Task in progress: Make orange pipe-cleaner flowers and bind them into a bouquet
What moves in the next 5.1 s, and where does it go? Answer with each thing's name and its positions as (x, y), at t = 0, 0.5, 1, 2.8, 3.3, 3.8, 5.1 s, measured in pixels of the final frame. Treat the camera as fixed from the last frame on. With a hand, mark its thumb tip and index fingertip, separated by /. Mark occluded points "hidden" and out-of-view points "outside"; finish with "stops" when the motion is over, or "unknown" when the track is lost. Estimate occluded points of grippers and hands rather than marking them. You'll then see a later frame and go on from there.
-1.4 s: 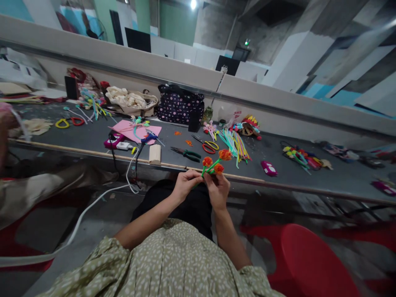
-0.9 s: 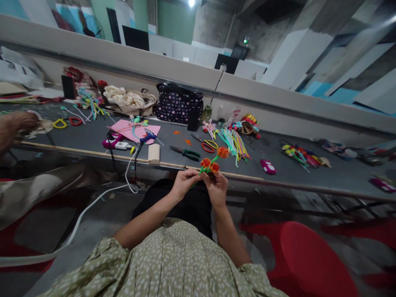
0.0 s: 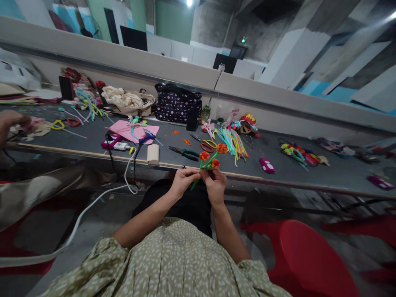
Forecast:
orange pipe-cleaner flower bunch: (209, 162) (206, 160) (205, 161) (181, 107) (179, 110) stops
left hand: (202, 176)/(202, 175) (200, 174)/(200, 173) (199, 173)/(198, 172) (185, 116)/(184, 117) (184, 119)/(183, 120) stops
right hand: (202, 171)/(203, 170) (201, 170)/(202, 169) (197, 170)/(198, 168) (198, 118)/(195, 119) (196, 119)/(194, 119) (200, 113)/(191, 112) (197, 114)/(192, 116)

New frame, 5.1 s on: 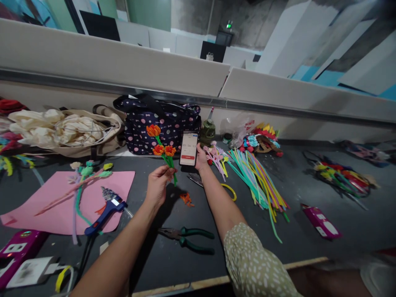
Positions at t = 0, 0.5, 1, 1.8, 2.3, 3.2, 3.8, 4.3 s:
orange pipe-cleaner flower bunch: (163, 151) (163, 150) (170, 152) (179, 154) (171, 152) (168, 152) stops
right hand: (197, 142)/(189, 144) (195, 143)/(195, 143) (200, 144)/(199, 141) (215, 182)/(211, 184) (215, 182)/(211, 184) (255, 177)/(252, 174) (285, 202)/(284, 199) (291, 218)/(288, 218)

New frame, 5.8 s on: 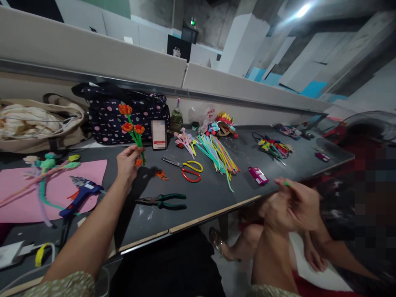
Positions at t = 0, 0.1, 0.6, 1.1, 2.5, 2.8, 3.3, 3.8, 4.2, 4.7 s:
orange pipe-cleaner flower bunch: (133, 130) (135, 130) (143, 134) (149, 136) (147, 139) (148, 137) (148, 139) (143, 138) (135, 133) (140, 134)
long green pipe cleaner: (286, 183) (292, 217) (200, 165) (195, 158) (188, 163) (187, 161) (187, 164) (186, 156) (185, 150) (195, 151)
left hand: (143, 149)/(141, 148) (144, 150)/(141, 148) (150, 153)/(148, 150) (154, 155)/(153, 152) (151, 152)/(150, 151) (149, 152)/(149, 151) (149, 152)/(148, 151) stops
right hand: (274, 181)/(272, 177) (254, 175)/(251, 171) (167, 157)/(162, 155) (158, 152)/(157, 152) (150, 149)/(149, 148) (149, 148)/(148, 149) (150, 150)/(149, 150) (149, 150)/(149, 151) (160, 145)/(156, 145) (157, 151)/(154, 153)

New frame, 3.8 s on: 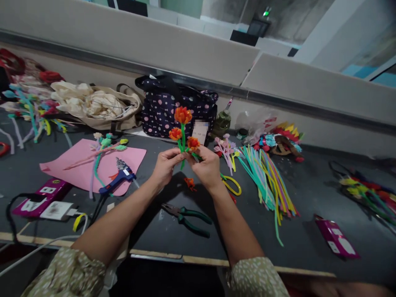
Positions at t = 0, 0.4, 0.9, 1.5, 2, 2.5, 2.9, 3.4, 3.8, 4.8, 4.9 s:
orange pipe-cleaner flower bunch: (183, 139) (176, 131) (181, 133) (172, 129) (183, 132) (188, 137) (202, 149) (204, 149) (190, 141) (199, 147) (198, 148)
long green pipe cleaner: (230, 177) (232, 169) (244, 172) (229, 176) (233, 204) (228, 181) (234, 186) (249, 201) (222, 198) (246, 198) (251, 197)
left hand: (185, 157)/(184, 155) (181, 153)/(179, 152) (183, 155)/(181, 153) (179, 150)/(176, 148) (184, 155)/(182, 152) (190, 160)/(189, 157) (196, 166)/(194, 163) (195, 166)/(194, 163) (189, 160)/(189, 158) (194, 165)/(193, 163) (194, 165)/(194, 163)
right hand: (186, 154)/(186, 155) (200, 152)/(196, 151) (194, 158)/(191, 158) (175, 173)/(178, 174) (185, 162)/(186, 159) (199, 164)/(199, 166) (199, 165)/(199, 165) (198, 166)/(199, 166) (194, 168)/(197, 163) (200, 166)/(200, 167) (201, 166)/(201, 167)

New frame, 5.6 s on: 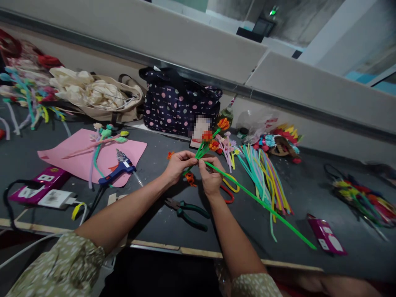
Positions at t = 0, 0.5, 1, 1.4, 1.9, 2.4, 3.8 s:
orange pipe-cleaner flower bunch: (207, 144) (207, 145) (206, 145) (185, 130) (179, 130) (196, 143) (199, 146)
long green pipe cleaner: (255, 198) (252, 207) (247, 207) (229, 201) (224, 195) (237, 209) (252, 203)
left hand: (199, 161)/(196, 158) (198, 161)/(197, 159) (197, 159)/(196, 159) (185, 150)/(183, 149) (184, 150)/(181, 149) (194, 158)/(192, 157) (195, 162)/(194, 161)
right hand: (201, 161)/(201, 163) (202, 162)/(201, 163) (200, 162)/(200, 163) (196, 162)/(199, 150) (192, 163)/(197, 149) (196, 162)/(196, 160) (199, 162)/(198, 163)

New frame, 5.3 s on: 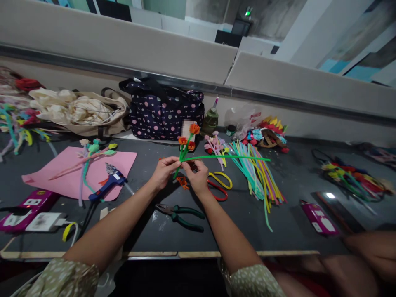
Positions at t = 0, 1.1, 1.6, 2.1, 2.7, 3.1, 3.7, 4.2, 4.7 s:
orange pipe-cleaner flower bunch: (186, 147) (183, 154) (179, 163) (184, 177) (178, 158) (185, 150) (188, 149) (186, 155) (189, 162)
long green pipe cleaner: (226, 157) (221, 160) (221, 160) (229, 163) (237, 158) (241, 163) (233, 171) (234, 177) (227, 165)
left hand: (182, 164)/(182, 162) (181, 169)/(181, 169) (176, 175)/(178, 173) (174, 180)/(176, 183) (179, 174)/(181, 175) (184, 169)/(183, 165) (183, 167)/(183, 167) (181, 171)/(182, 170) (177, 177)/(179, 176)
right hand: (184, 164)/(184, 163) (183, 166)/(186, 165) (179, 175)/(181, 171) (178, 182)/(180, 179) (181, 172)/(181, 172) (186, 164)/(186, 167) (185, 164)/(186, 165) (183, 169)/(184, 169) (181, 174)/(186, 172)

